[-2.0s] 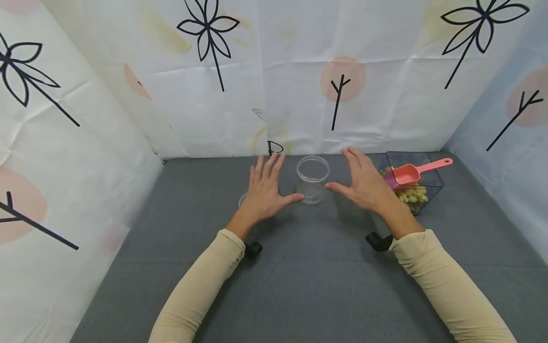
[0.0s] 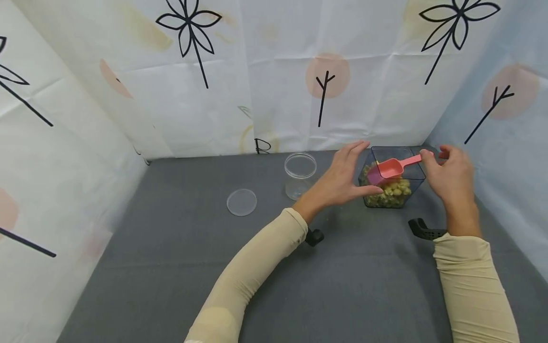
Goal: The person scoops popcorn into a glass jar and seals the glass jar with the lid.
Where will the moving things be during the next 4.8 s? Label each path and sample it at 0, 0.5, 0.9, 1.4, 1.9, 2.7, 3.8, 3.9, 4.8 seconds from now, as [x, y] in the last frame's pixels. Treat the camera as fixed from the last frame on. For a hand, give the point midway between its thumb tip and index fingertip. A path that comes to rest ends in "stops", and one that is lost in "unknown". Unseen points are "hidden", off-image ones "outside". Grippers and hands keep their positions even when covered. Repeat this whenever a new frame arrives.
pink plastic scoop: [396, 168] [397, 166] [398, 165] [395, 164] [396, 164] [409, 156] [403, 167] stops
left hand: [376, 166] [384, 161] [389, 161] stops
right hand: [437, 147] [435, 151] [431, 151] [423, 147] [423, 145] [425, 142] [422, 151] [421, 151] [431, 153]

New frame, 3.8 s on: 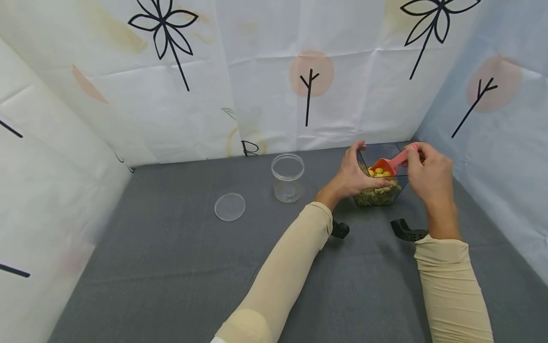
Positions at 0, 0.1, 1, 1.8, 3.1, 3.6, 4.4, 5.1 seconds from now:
pink plastic scoop: [390, 165] [390, 165] [391, 167] [390, 168] [390, 167] [393, 167] [400, 162] [401, 157]
scoopful of yellow popcorn: hidden hidden hidden [377, 174] [378, 171] [380, 170] [391, 161] [392, 156]
right hand: [409, 148] [407, 148] [417, 149] [415, 150] [416, 151] [419, 151] [433, 150] [437, 146]

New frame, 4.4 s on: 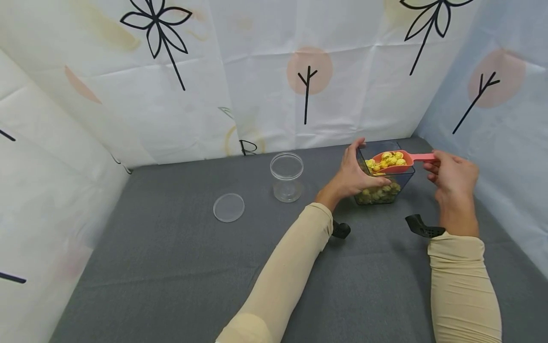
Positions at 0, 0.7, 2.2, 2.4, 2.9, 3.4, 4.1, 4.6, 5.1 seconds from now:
pink plastic scoop: [401, 160] [402, 155] [368, 138] [360, 137] [337, 138] [319, 142] [309, 149] stops
scoopful of yellow popcorn: [391, 159] [392, 154] [356, 139] [347, 137] [324, 139] [306, 144] [297, 152] [297, 155] [294, 157]
left hand: [378, 157] [377, 157] [343, 140] [332, 139] [307, 143] [291, 151] [289, 161] stops
right hand: [434, 148] [438, 144] [402, 125] [393, 124] [369, 124] [349, 128] [337, 133] stops

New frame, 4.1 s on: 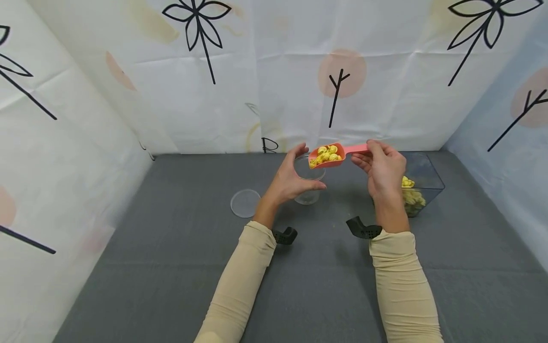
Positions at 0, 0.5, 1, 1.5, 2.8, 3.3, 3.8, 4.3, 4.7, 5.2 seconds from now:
pink plastic scoop: [336, 153] [335, 157] [333, 157] [333, 156] [348, 148] [377, 145] [411, 139] [427, 151] [424, 161] [423, 169]
scoopful of yellow popcorn: [325, 155] [324, 158] [321, 160] [306, 193] stops
left hand: [314, 163] [314, 166] [314, 166] [314, 166] [315, 160] [331, 149] [366, 148] [395, 159] [405, 164] [405, 167]
right hand: [367, 140] [366, 141] [365, 139] [362, 136] [385, 132] [421, 128] [464, 123] [476, 130] [457, 137] [441, 144]

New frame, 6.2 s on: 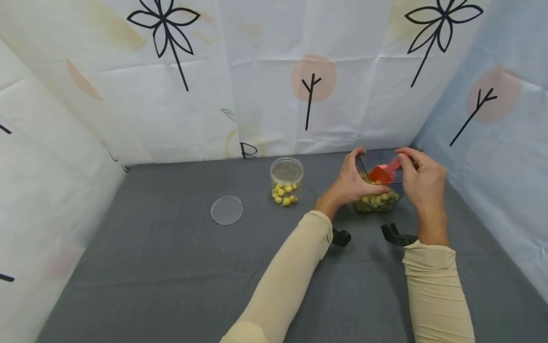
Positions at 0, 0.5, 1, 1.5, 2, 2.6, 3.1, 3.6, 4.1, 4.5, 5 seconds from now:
right hand: [400, 151] [400, 153] [405, 152] [405, 154] [411, 152] [407, 153] [408, 152] [418, 153] [421, 155] [422, 158] [429, 158]

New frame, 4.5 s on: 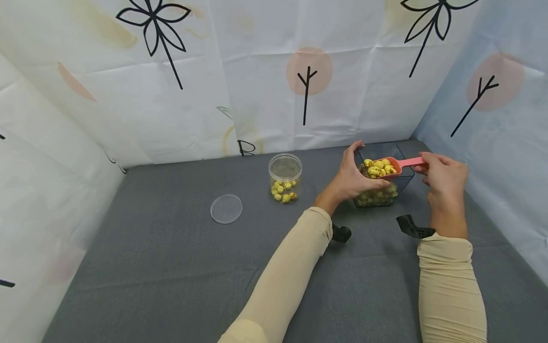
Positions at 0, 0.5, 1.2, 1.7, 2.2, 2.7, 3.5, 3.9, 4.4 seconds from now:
pink plastic scoop: [391, 166] [394, 165] [402, 160] [401, 157] [400, 157] [398, 151] [364, 142] [341, 140] [321, 144]
scoopful of yellow popcorn: [379, 168] [381, 166] [392, 159] [391, 157] [389, 156] [387, 150] [353, 142] [330, 141] [311, 145]
left hand: [375, 160] [375, 160] [375, 160] [373, 158] [369, 159] [367, 152] [344, 143] [318, 139] [297, 143]
right hand: [422, 150] [429, 150] [438, 148] [438, 146] [436, 145] [435, 137] [398, 126] [372, 123] [352, 128]

